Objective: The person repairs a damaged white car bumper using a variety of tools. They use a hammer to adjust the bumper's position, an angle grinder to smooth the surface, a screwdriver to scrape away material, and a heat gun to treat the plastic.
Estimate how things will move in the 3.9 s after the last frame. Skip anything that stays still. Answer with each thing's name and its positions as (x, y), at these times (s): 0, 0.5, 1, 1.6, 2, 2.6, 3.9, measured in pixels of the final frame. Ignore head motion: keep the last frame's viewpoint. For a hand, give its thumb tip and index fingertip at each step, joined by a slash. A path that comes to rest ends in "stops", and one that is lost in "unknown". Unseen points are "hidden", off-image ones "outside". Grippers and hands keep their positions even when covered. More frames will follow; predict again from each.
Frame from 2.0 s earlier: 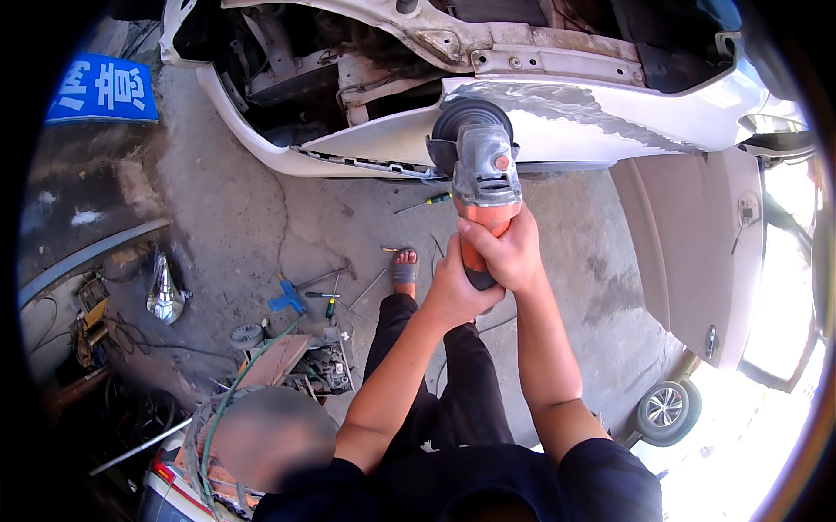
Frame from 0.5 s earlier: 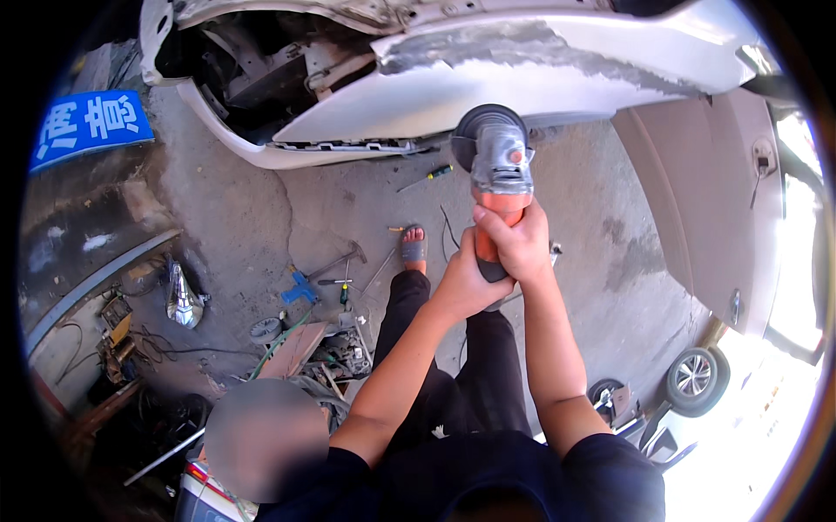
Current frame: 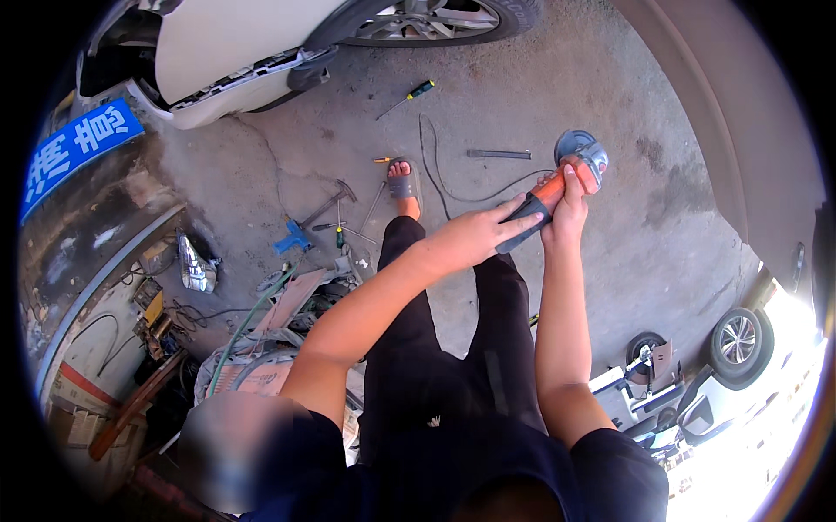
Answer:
orange and grey angle grinder: (555, 185) (499, 123) (474, 123) (484, 118) (484, 118) (491, 116) (635, 149)
long screwdriver with green and yellow handle: (340, 230) (340, 230) (340, 230) (340, 230) (341, 230) (351, 215) (597, 279)
left hand: (507, 243)/(538, 210) (474, 154)/(467, 140) (464, 125)/(463, 118) (349, 210)/(345, 211) (343, 238)/(336, 238) (353, 223)/(359, 233) (569, 284)/(565, 283)
right hand: (568, 170)/(563, 163) (495, 124)/(492, 127) (423, 88)/(419, 81) (511, 157)/(511, 150) (557, 215)/(557, 212) (465, 124)/(462, 115) (573, 329)/(573, 326)

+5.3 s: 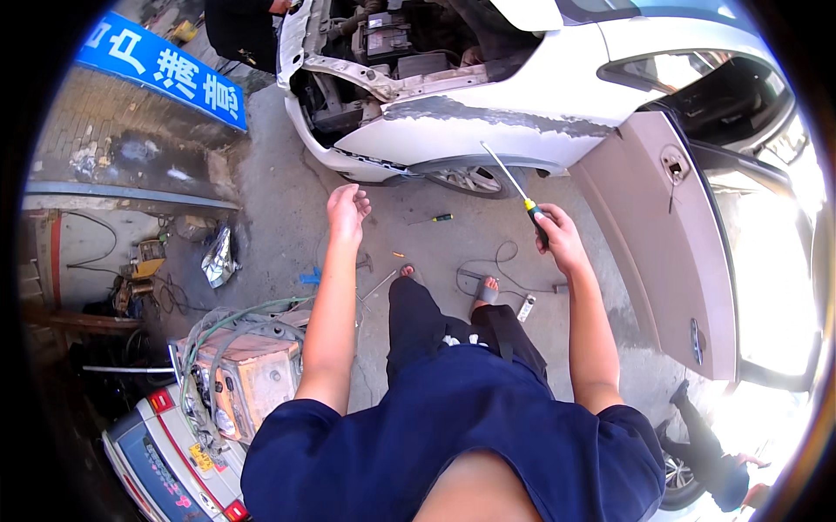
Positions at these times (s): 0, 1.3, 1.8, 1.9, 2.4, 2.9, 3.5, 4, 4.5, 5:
long screwdriver with green and yellow handle: (526, 201) (446, 128) (453, 122) (458, 123) (464, 120) stops
left hand: (354, 187)/(356, 186) (416, 119)/(435, 126) (419, 114)/(439, 119) (425, 114)/(445, 118) (424, 110)/(446, 113) stops
right hand: (538, 215)/(533, 211) (459, 141)/(457, 131) (464, 132)/(462, 123) (469, 131)/(467, 123) (473, 126)/(470, 118) (471, 126)/(469, 117) (469, 121)/(469, 112) (467, 121)/(466, 112) (463, 119)/(462, 109) (469, 120)/(468, 113)

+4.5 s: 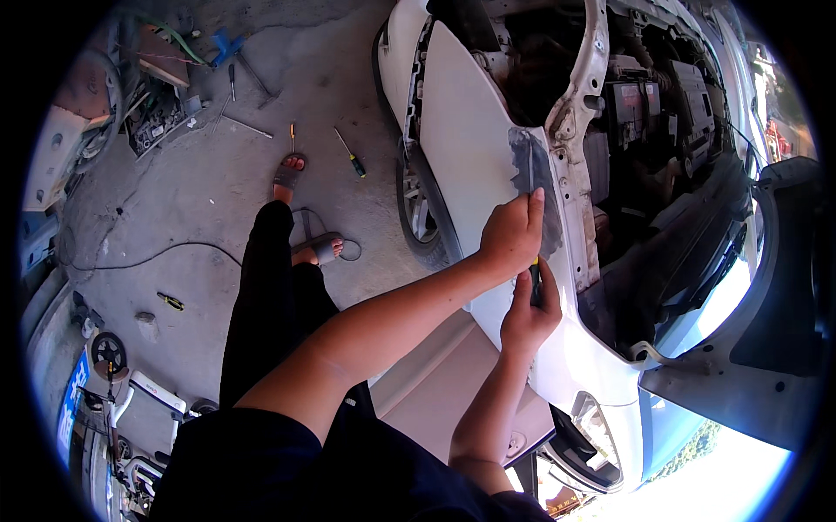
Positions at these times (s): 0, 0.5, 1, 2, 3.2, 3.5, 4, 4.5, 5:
long screwdriver with green and yellow handle: (536, 262) (533, 266) (536, 259) (552, 183) (550, 184) (553, 176) (553, 180) stops

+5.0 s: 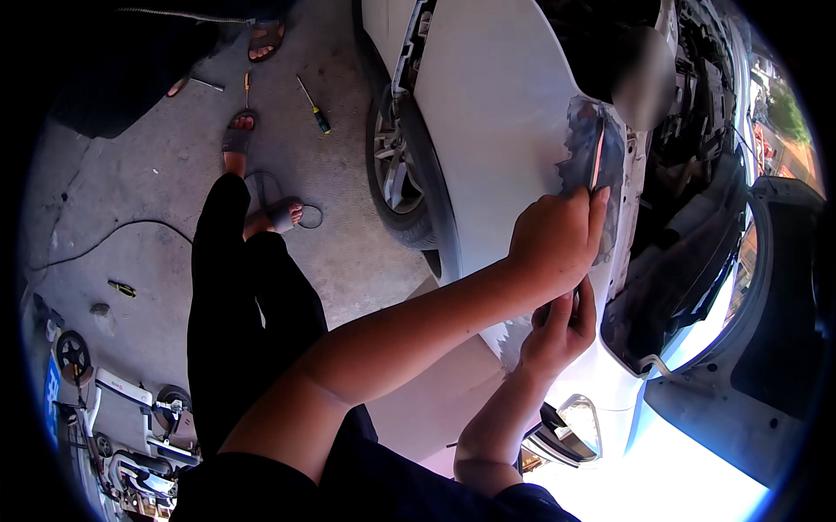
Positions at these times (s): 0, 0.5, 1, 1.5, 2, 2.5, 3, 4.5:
long screwdriver with green and yellow handle: (594, 177) (596, 161) (603, 176) (607, 177) (606, 181) (602, 188) (600, 176) (583, 165)
right hand: (564, 286)/(573, 268) (566, 275)/(577, 256) (575, 290)/(583, 270) (582, 287)/(588, 270) (591, 289)/(586, 268) (588, 292)/(580, 268) (587, 290)/(579, 267) (566, 272)/(558, 247)

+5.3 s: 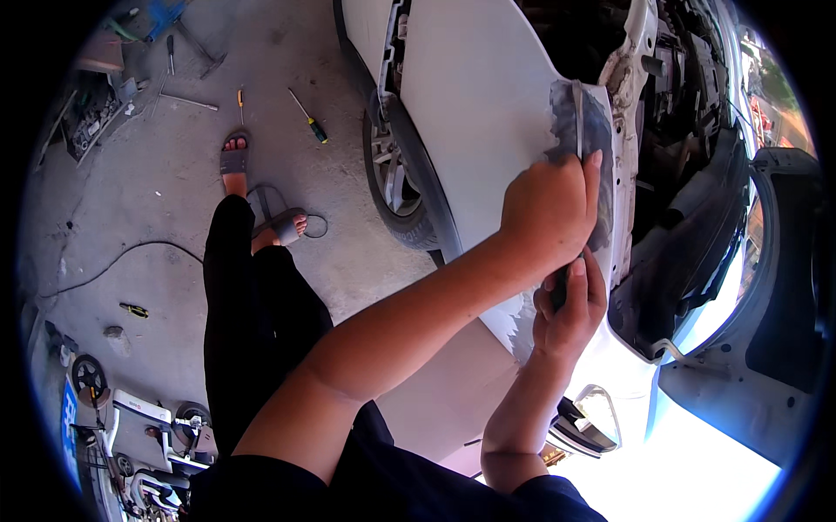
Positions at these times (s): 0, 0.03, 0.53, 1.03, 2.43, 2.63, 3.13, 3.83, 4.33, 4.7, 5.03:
long screwdriver with green and yellow handle: (580, 146) (582, 155) (573, 156) (570, 169) (553, 162) (554, 154) (545, 153) (533, 153) (510, 220) (390, 284) (356, 326)
left hand: (596, 168)/(572, 201) (595, 173)/(570, 206) (583, 176)/(556, 207) (577, 186)/(546, 211) (570, 179)/(536, 203) (566, 173)/(534, 198) (557, 170)/(526, 194) (552, 169)/(518, 192) (560, 147)/(520, 168) (537, 461)/(518, 444) outside
right hand: (575, 261)/(568, 238) (573, 269)/(568, 246) (554, 270)/(548, 247) (540, 275)/(531, 253) (520, 271)/(516, 245) (521, 266)/(514, 242) (512, 259)/(508, 236) (511, 255)/(503, 234) (505, 237)/(496, 216) (404, 344)/(399, 327) (352, 346)/(352, 332)

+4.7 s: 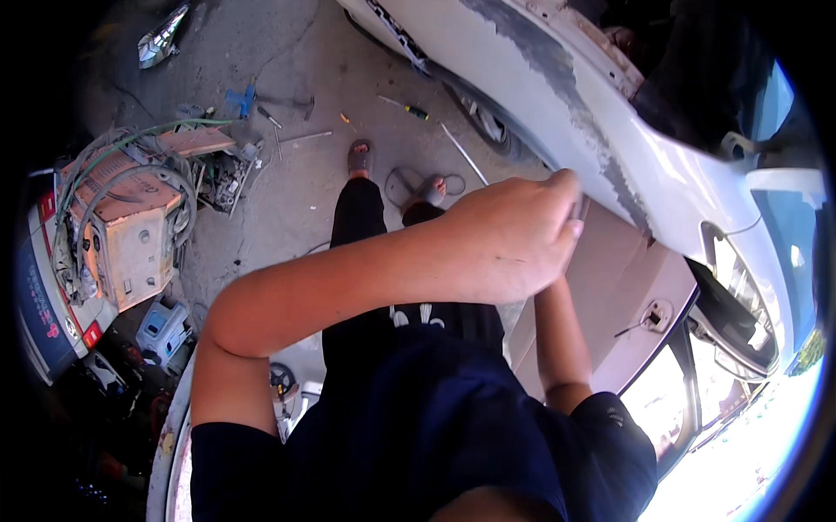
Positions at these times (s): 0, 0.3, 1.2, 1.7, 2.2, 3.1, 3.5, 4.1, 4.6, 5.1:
long screwdriver with green and yellow handle: (473, 166) (469, 211) (345, 228) (349, 234) (351, 212) (338, 247) (422, 250) hidden hidden hidden
left hand: (561, 216)/(545, 208) (565, 405)/(555, 392) (398, 328)/(402, 325) (385, 328)/(392, 321) (359, 257)/(365, 247) (299, 248)/(292, 240) (210, 243)/(207, 240) (259, 321)/(260, 318) (197, 230)/(198, 225) (103, 111)/(104, 108)
right hand: (498, 206)/(497, 198) (467, 225)/(470, 220) (341, 239)/(344, 237) (344, 245)/(346, 243) (344, 249)/(349, 245) (328, 258)/(330, 254) (413, 260)/(414, 260) (438, 252)/(439, 262) (396, 89)/(396, 94) outside

